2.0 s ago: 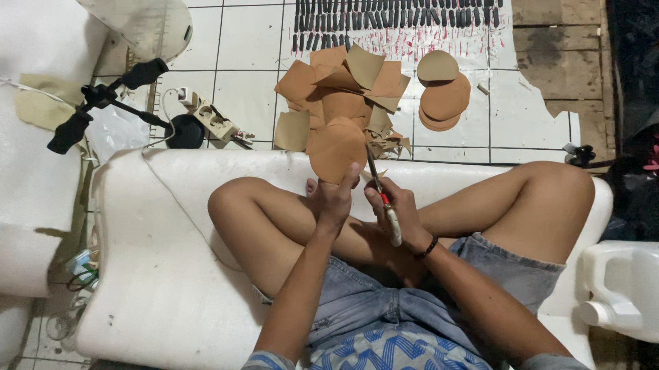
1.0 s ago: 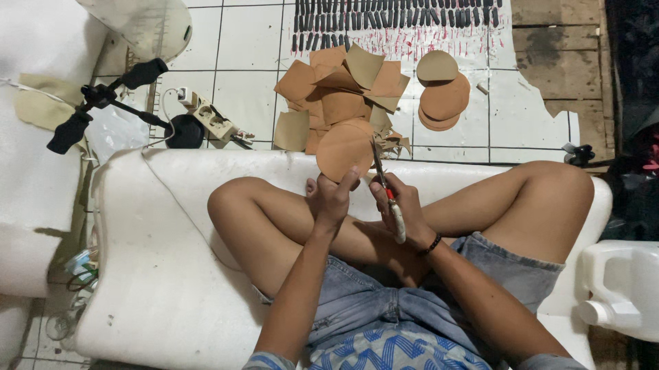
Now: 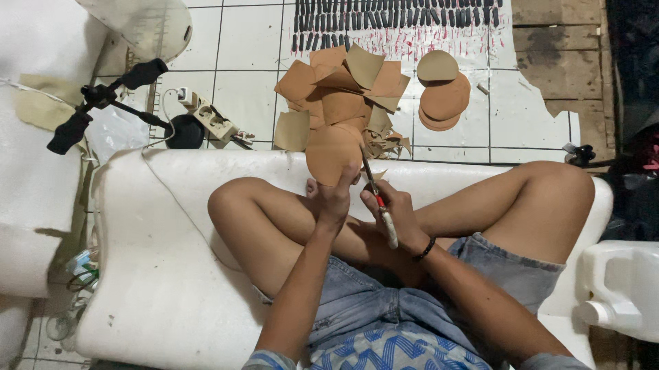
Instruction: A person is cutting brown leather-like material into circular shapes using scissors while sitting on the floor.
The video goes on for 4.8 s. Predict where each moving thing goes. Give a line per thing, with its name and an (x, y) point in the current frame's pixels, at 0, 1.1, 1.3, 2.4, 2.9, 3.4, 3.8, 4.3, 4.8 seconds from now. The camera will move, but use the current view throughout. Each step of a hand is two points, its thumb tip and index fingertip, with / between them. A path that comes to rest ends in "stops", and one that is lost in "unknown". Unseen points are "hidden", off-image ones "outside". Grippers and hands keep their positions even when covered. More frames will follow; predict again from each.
left hand: (359, 156)/(354, 174) (362, 161)/(349, 175) (356, 161)/(351, 177) (370, 164)/(355, 159) (368, 156)/(345, 165) (355, 161)/(346, 171) (352, 155)/(346, 169) (358, 168)/(344, 169) (350, 162)/(344, 172)
right hand: (364, 192)/(366, 195) (371, 187)/(371, 192) (371, 187)/(372, 193) (371, 185)/(368, 190) (369, 186)/(369, 190) (368, 187)/(370, 191) (368, 188)/(367, 192) (375, 182)/(372, 187) (373, 184)/(373, 189)

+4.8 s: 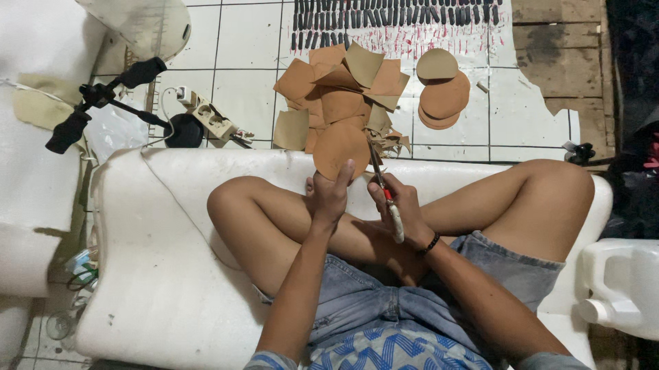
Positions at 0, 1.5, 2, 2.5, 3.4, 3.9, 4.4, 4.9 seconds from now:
scissors with red and white handles: (386, 191) (449, 120) (460, 138) (451, 142) (408, 170) (409, 169) (398, 178) (391, 187)
brown leather piece: (341, 152) (413, 111) (428, 84) stops
brown leather piece with traced circle: hidden (347, 131) (347, 131) (348, 131) (363, 157) (363, 168) (349, 157) (350, 157)
left hand: (349, 161)/(343, 171) (358, 167)/(357, 139) (344, 154)/(339, 139) (348, 140)/(331, 129) (373, 174)/(348, 136) (364, 163)/(356, 154) (345, 154)/(343, 157) (346, 156)/(342, 155)
right hand: (372, 183)/(372, 189) (430, 116)/(432, 131) (445, 130)/(444, 146) (434, 135)/(437, 148) (391, 167)/(388, 163) (390, 175)/(390, 165) (380, 177)/(380, 175) (375, 183)/(380, 190)

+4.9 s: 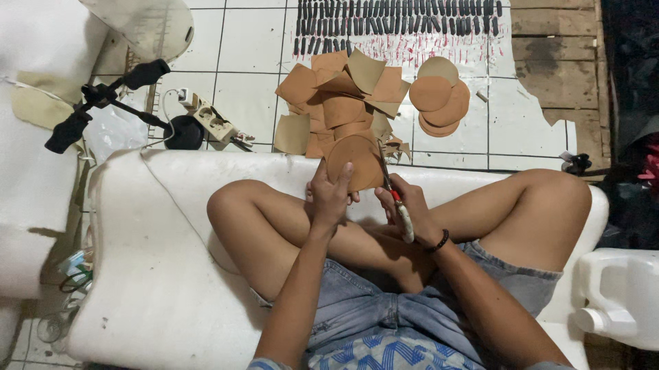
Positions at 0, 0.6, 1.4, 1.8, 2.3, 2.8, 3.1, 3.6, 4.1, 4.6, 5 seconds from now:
brown leather piece with traced circle: (354, 164) (350, 162) (345, 155) (345, 160) (352, 162) (347, 161) (345, 159) (352, 163) (347, 161) (343, 157) (352, 160)
left hand: (349, 163)/(346, 162) (345, 163)/(340, 162) (324, 158)/(325, 146) (357, 162)/(340, 156) (360, 161)/(359, 184) (361, 160)/(354, 185) (349, 163)/(344, 162) (362, 166)/(355, 157) (352, 165)/(347, 164) (344, 158)/(340, 158) (358, 161)/(352, 175)

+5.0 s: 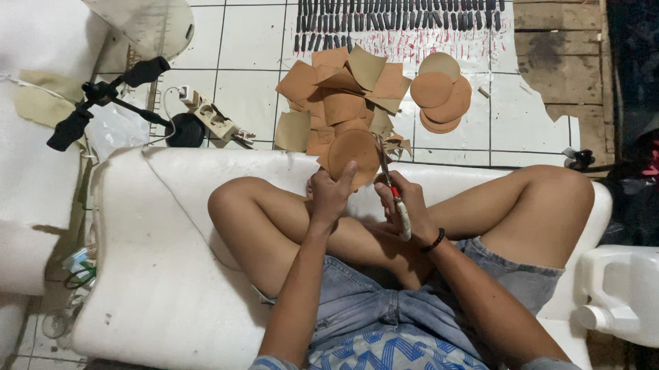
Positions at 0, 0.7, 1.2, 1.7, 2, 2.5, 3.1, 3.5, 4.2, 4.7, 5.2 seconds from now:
scissors with red and white handles: (392, 190) (391, 191) (386, 193) (383, 196) (385, 195) (389, 192) (392, 191) (392, 191) (391, 192) (389, 193) (380, 198)
brown leather piece with traced circle: (351, 157) (345, 155) (352, 156) (340, 151) (347, 151) (352, 153) (355, 153) (353, 152) (348, 151) (345, 150) (332, 152)
left hand: (357, 158)/(351, 172) (343, 159)/(337, 162) (379, 186)/(360, 182) (339, 157)/(345, 185) (356, 158)/(360, 184) (360, 168)/(353, 186) (364, 171)/(362, 191) (359, 168)/(359, 189) (355, 166)/(352, 185) (347, 167)/(352, 181) (344, 167)/(339, 153)

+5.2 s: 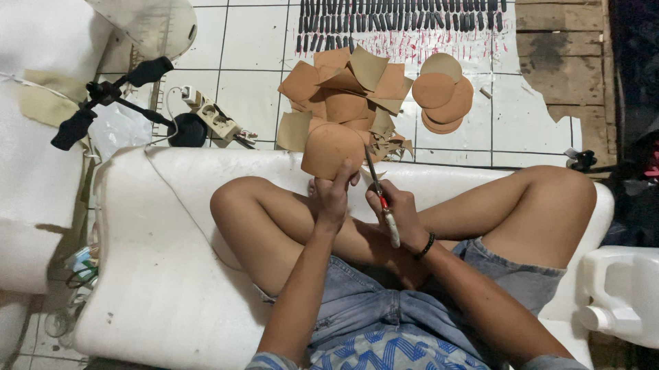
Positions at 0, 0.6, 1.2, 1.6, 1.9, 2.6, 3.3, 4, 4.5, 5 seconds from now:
brown leather piece with traced circle: (334, 152) (348, 158) (343, 156) (339, 154) (338, 154) (330, 154) (345, 159) stops
left hand: (346, 167)/(341, 153) (360, 168)/(357, 181) (356, 164)/(355, 187) (354, 161)/(352, 186) (349, 162)/(344, 176) (344, 164)/(337, 154) (365, 171)/(359, 164) (357, 166)/(356, 180) (354, 162)/(351, 178) (356, 166)/(356, 186)

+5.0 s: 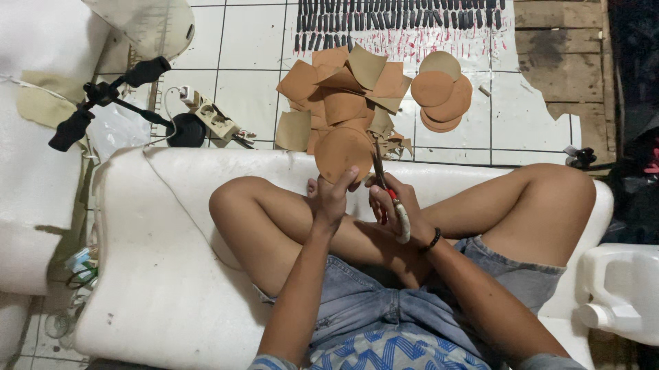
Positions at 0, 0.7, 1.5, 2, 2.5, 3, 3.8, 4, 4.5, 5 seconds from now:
left hand: (354, 165)/(355, 184) (366, 166)/(359, 186) (357, 169)/(354, 184) (354, 167)/(343, 165) (351, 165)/(343, 158) (341, 156)/(334, 148) (363, 165)/(358, 171) (364, 164)/(356, 178) (360, 164)/(359, 182) (348, 161)/(346, 167)

